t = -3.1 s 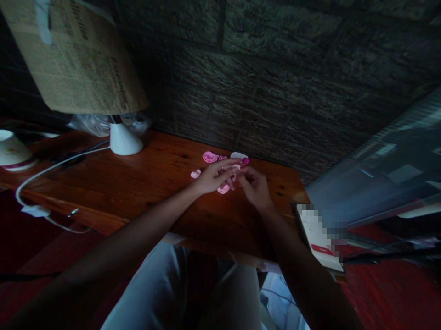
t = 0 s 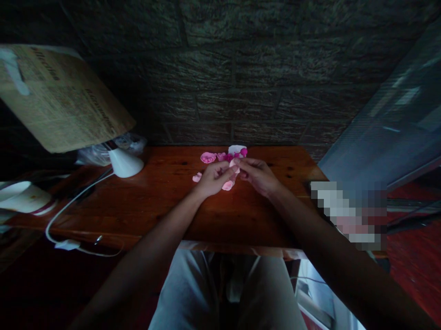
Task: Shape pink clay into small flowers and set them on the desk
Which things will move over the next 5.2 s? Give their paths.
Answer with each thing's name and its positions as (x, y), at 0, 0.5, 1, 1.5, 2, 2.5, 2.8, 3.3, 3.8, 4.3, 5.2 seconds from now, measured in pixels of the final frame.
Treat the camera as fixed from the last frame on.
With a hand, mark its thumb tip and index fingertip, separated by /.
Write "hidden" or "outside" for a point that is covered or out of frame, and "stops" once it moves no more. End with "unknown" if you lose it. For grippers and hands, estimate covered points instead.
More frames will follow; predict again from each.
left hand: (239, 168)/(234, 178) (237, 166)/(233, 175) (232, 164)/(227, 175) (230, 160)/(228, 169) (232, 162)/(229, 170) (232, 161)/(230, 167) (232, 161)/(232, 165) (234, 162)/(229, 169) (238, 165)/(234, 173) (237, 166)/(232, 176) (233, 160)/(233, 164)
right hand: (236, 159)/(234, 168) (233, 159)/(235, 167) (232, 164)/(232, 169) (229, 168)/(229, 171) (230, 165)/(232, 170) (229, 169)/(229, 172) (230, 170)/(230, 173) (230, 169)/(230, 172) (233, 165)/(233, 168) stops

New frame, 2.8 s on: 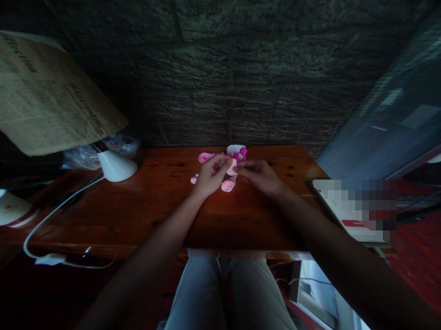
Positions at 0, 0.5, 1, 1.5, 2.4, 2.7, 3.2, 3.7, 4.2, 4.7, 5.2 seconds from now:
left hand: (233, 161)/(233, 165) (235, 161)/(230, 169) (239, 165)/(235, 174) (238, 166)/(232, 176) (234, 160)/(233, 164) (232, 159)/(231, 165) (233, 161)/(231, 166) (233, 161)/(229, 168) (237, 169)/(233, 164) (239, 171)/(237, 164) (237, 170)/(233, 161)
right hand: (231, 170)/(231, 174) (232, 169)/(231, 173) (235, 165)/(234, 169) (235, 162)/(233, 168) (235, 162)/(233, 161) (232, 164)/(232, 171) (232, 166)/(231, 168) (231, 169)/(232, 174) (234, 163)/(232, 164) (234, 163)/(234, 166) (234, 163)/(233, 161)

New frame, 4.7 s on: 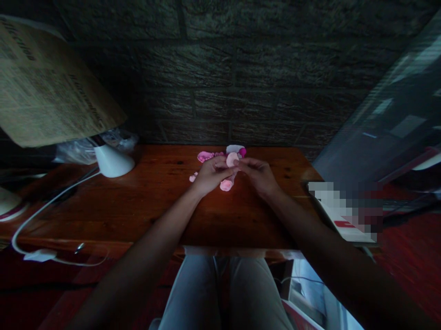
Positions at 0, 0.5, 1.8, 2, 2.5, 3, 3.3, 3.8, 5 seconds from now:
left hand: (238, 170)/(236, 164) (236, 170)/(232, 160) (235, 167)/(230, 160) (233, 166)/(229, 159) (233, 166)/(230, 159) (231, 165)/(228, 155) (231, 166)/(229, 154) (232, 165)/(230, 156) (231, 166)/(231, 158)
right hand: (234, 162)/(233, 165) (234, 163)/(232, 161) (237, 158)/(237, 157) (236, 160)/(235, 157) (236, 161)/(235, 161) (235, 164)/(233, 161) (234, 163)/(232, 162) (234, 163)/(233, 166) (233, 163)/(232, 166)

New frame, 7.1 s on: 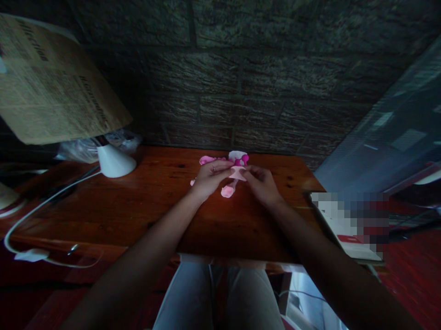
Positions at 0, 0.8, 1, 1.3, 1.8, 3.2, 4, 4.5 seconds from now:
left hand: (235, 172)/(234, 166) (233, 169)/(232, 164) (233, 169)/(232, 165) (236, 170)/(233, 166) (235, 171)/(235, 167) (238, 170)/(235, 173) (239, 169)/(233, 179) (237, 168)/(231, 177)
right hand: (237, 170)/(235, 174) (238, 169)/(235, 173) (239, 169)/(237, 173) (239, 169)/(238, 172) (239, 170)/(239, 170) (238, 170)/(235, 171) (239, 169)/(238, 168) (238, 169)/(238, 166)

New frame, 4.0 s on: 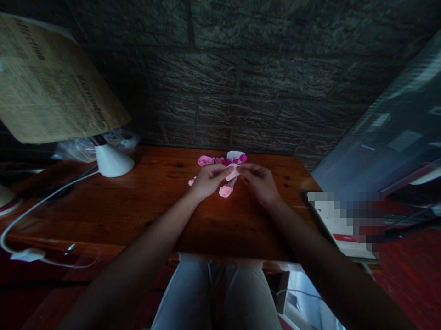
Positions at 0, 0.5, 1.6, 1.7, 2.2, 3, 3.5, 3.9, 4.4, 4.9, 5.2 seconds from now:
light pink clay petal: (233, 171) (236, 169) (245, 162) (245, 160) (242, 161) stops
light pink clay rose with stem: (225, 190) (225, 190) (237, 179) (238, 173) (234, 165) stops
left hand: (237, 168)/(231, 178) (235, 167)/(229, 176) (234, 186)/(238, 178) (235, 181)/(236, 172) (235, 173)/(238, 166) (232, 167)/(234, 162) (232, 169)/(231, 161) (232, 170)/(231, 162) (233, 170)/(236, 165) (232, 169)/(233, 159) (232, 170)/(233, 157)
right hand: (237, 168)/(236, 167) (236, 168)/(236, 165) (246, 162)/(246, 165) (246, 163)/(245, 164) (243, 164)/(242, 163) (241, 165)/(240, 163) (241, 165)/(240, 164) (241, 166)/(238, 165) (242, 163)/(240, 161) (244, 163)/(241, 160) (245, 162)/(245, 161)

